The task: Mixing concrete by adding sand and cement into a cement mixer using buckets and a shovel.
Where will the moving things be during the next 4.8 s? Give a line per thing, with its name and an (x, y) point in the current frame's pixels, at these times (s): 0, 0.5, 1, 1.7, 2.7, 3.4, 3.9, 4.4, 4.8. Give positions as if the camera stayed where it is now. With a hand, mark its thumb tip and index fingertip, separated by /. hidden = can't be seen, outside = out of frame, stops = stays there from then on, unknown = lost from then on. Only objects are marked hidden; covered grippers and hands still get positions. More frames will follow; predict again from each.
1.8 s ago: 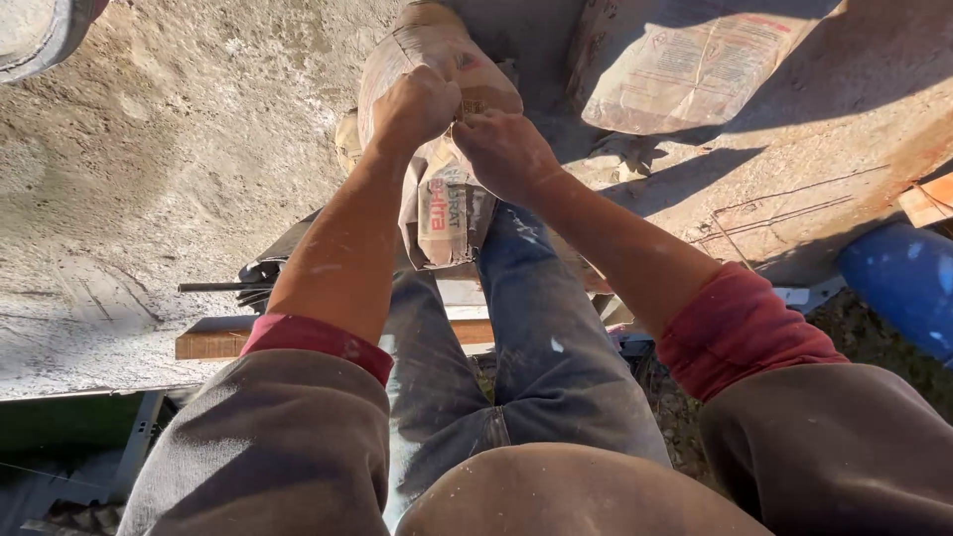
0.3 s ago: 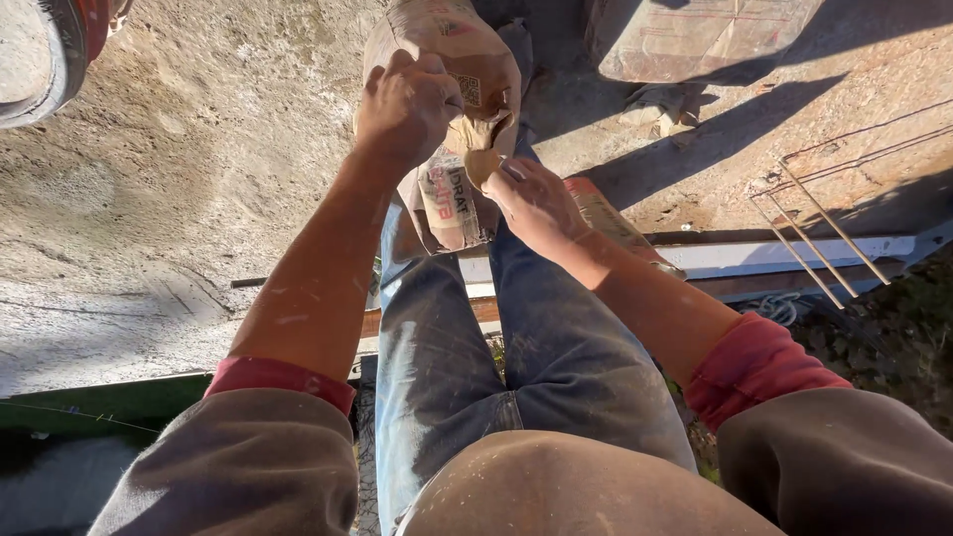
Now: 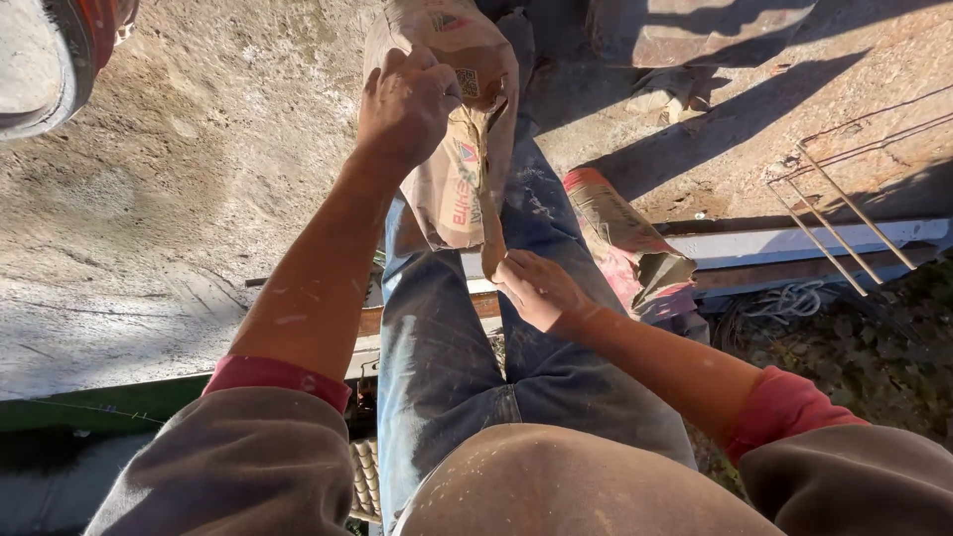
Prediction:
brown paper cement bag: (447, 119) (458, 108) (451, 109) (449, 96) (461, 85) (469, 87) (466, 85) (440, 116) (433, 124)
torn brown paper strip: (491, 238) (627, 249) hidden hidden hidden hidden hidden hidden hidden
left hand: (453, 103)/(449, 100) (474, 209)/(486, 184) (448, 190)/(451, 187) (491, 144)/(508, 97) (521, 95)/(538, 45) (494, 66)/(491, 65) (398, 179)/(386, 197) (414, 101)/(383, 96) (410, 302)/(409, 300)
right hand: (504, 274)/(505, 265) (647, 280)/(655, 275) (484, 154)/(500, 127) (515, 113)/(536, 92) (536, 90)/(536, 78) (525, 94)/(527, 85) (464, 193)/(471, 133) (402, 222)/(392, 190) (469, 277)/(473, 252)

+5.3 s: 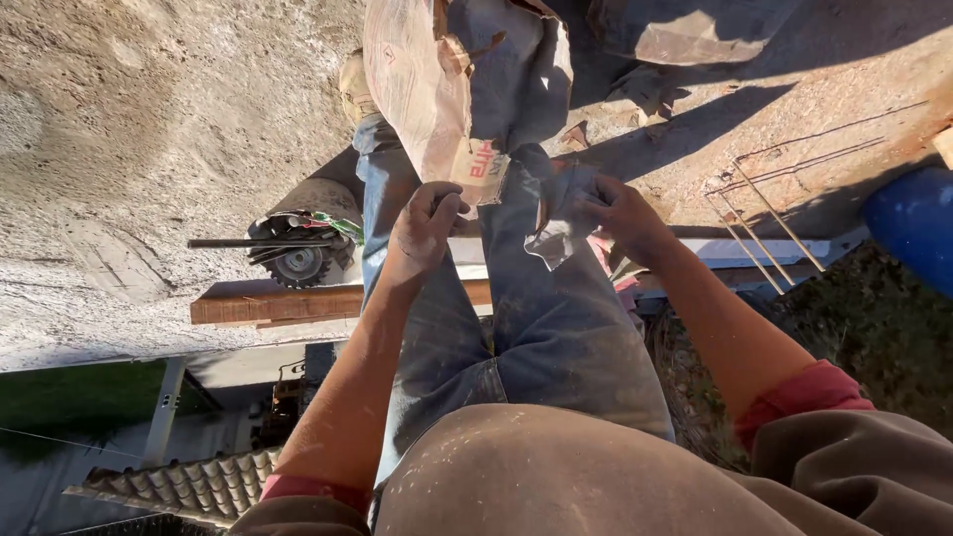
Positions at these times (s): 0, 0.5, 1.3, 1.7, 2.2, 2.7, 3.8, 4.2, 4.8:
torn piece of bag paper: (563, 216) (611, 143) hidden hidden hidden hidden hidden hidden hidden
left hand: (456, 201)/(466, 197) (504, 171)/(511, 145) (471, 244)/(483, 228) (485, 254)/(486, 238) (483, 259)/(477, 244) (481, 304)/(479, 274) (495, 173)/(486, 176) (496, 210)/(486, 193) (436, 210)/(437, 212)
right hand: (572, 211)/(565, 199) (609, 190)/(633, 167) (510, 202)/(499, 188) (489, 227)/(477, 231) (496, 227)/(486, 244) (499, 313)/(515, 329) (535, 185)/(525, 178) (527, 193)/(531, 188) (499, 241)/(499, 229)

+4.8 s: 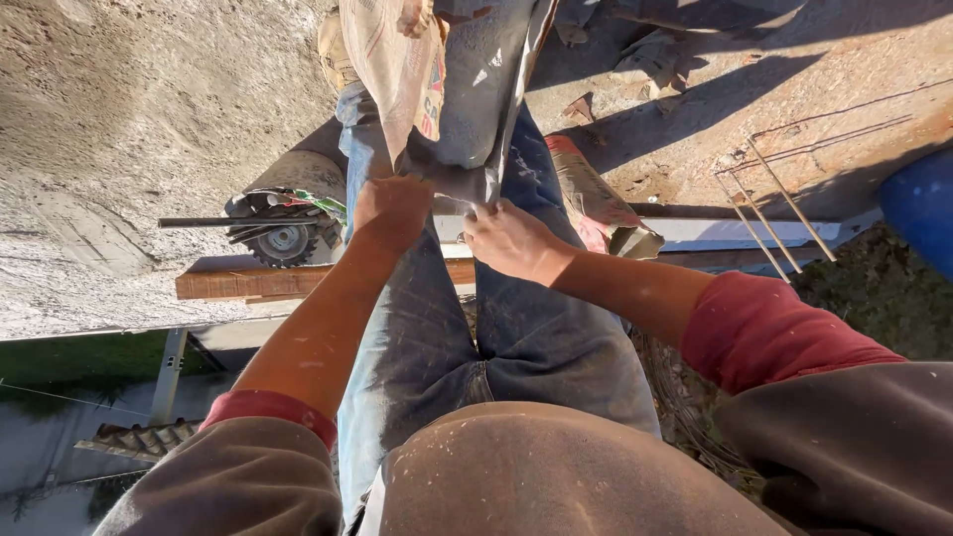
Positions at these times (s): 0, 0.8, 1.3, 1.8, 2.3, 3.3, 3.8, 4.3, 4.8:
brown paper cement bag: (444, 82) (456, 80) (454, 78) (453, 57) (460, 45) outside outside (499, 39) outside
left hand: (418, 201)/(420, 204) (516, 187)/(524, 162) (498, 241)/(509, 231) (472, 238)/(461, 220) (449, 218)/(454, 188) (455, 175)/(447, 183) (486, 277)/(474, 280) (457, 250)/(449, 259) (481, 314)/(459, 320)
right hand: (485, 239)/(487, 225) (515, 207)/(528, 230) (535, 240)/(537, 236) (628, 226)/(667, 190) (478, 220)/(474, 182) (488, 168)/(491, 171) (541, 270)/(549, 270) (540, 220)/(553, 226) (547, 301)/(560, 303)

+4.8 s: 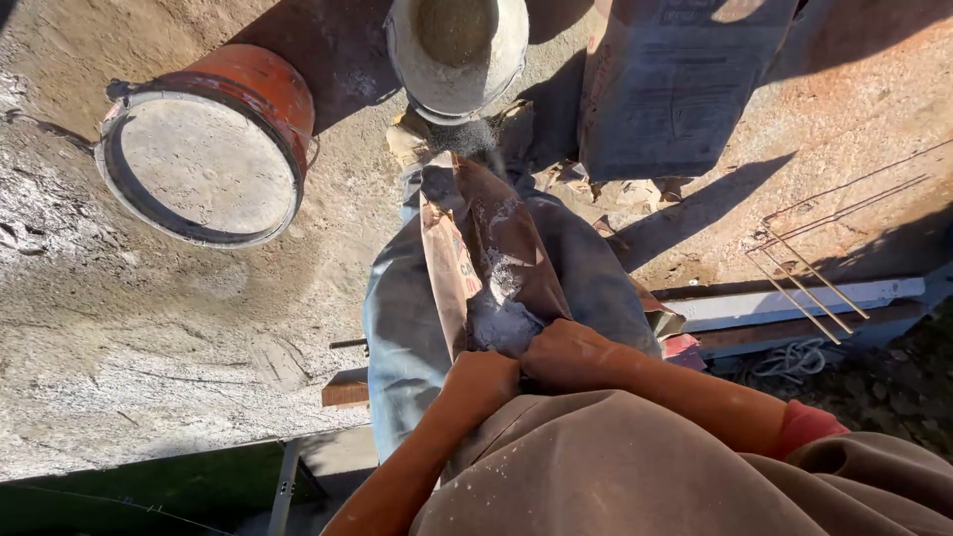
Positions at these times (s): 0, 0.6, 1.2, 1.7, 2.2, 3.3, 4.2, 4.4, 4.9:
brown paper cement bag: (488, 261) (480, 218) (486, 172) (482, 179) (482, 176) (468, 214) (472, 215) (477, 234) (469, 263)
left hand: (509, 387)/(500, 393) (514, 301)/(496, 293) (490, 145)/(488, 133) (408, 143)/(411, 155) (425, 130)/(439, 140) (438, 182)/(424, 173) (427, 171)/(428, 174) (424, 173)/(428, 177) (437, 177)/(441, 176)
right hand: (541, 377)/(549, 378) (535, 289)/(536, 280) (518, 150)/(517, 134) (495, 104)/(513, 84) (551, 93)/(547, 90) (545, 170)/(537, 170) (524, 158)/(517, 158) stops

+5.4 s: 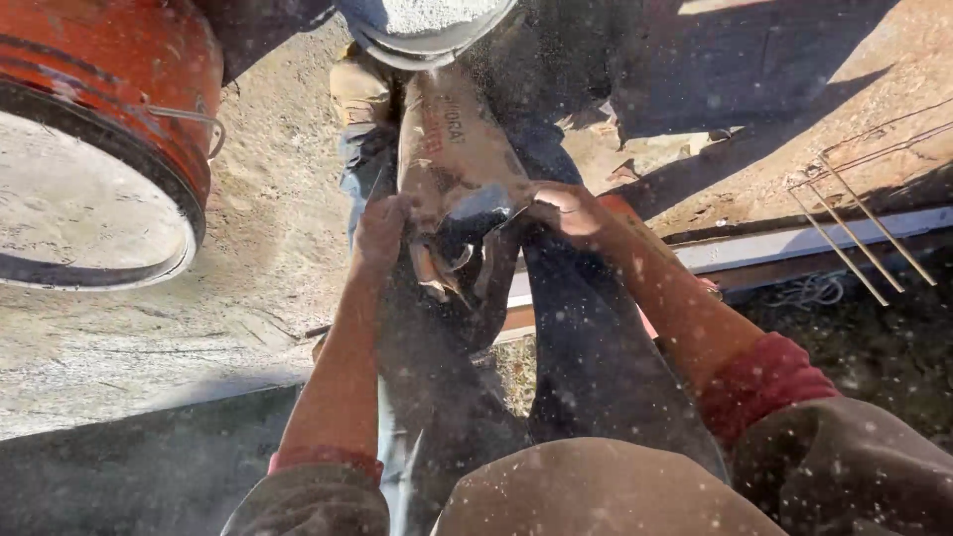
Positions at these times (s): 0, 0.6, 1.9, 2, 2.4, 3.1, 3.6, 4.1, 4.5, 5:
brown paper cement bag: (459, 194) (457, 193) hidden hidden outside hidden hidden hidden hidden hidden
gray bucket with wire handle: (424, 21) (426, 7) outside outside outside outside outside hidden hidden hidden
left hand: (406, 201)/(421, 209) (384, 58)/(373, 62) outside outside outside outside outside unknown
right hand: (530, 213)/(520, 206) (546, 235)/(535, 213) outside outside outside unknown

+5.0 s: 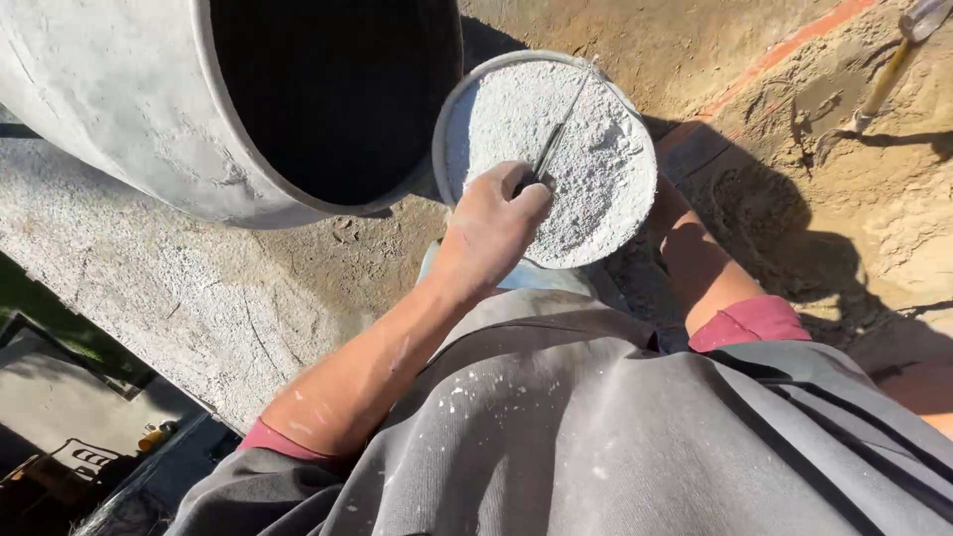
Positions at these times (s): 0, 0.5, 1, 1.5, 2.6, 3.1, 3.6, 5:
gray bucket with wire handle: (545, 159) (407, 64) (396, 91) (505, 108) (549, 130) (545, 139) (549, 137) (396, 39)
left hand: (542, 195)/(533, 209) (387, 45)/(370, 72) (468, 142)/(439, 127) (579, 180)/(551, 163) (614, 191)/(591, 178) (611, 194)/(591, 181) (606, 186)/(589, 174) (378, 27)/(349, 55)
right hand: (584, 173)/(571, 176) (505, 46)/(484, 61) (509, 122)/(497, 119) (559, 173)/(549, 158) (614, 176)/(599, 159) (610, 174)/(589, 163) (626, 161)/(600, 155) (509, 30)/(509, 50)

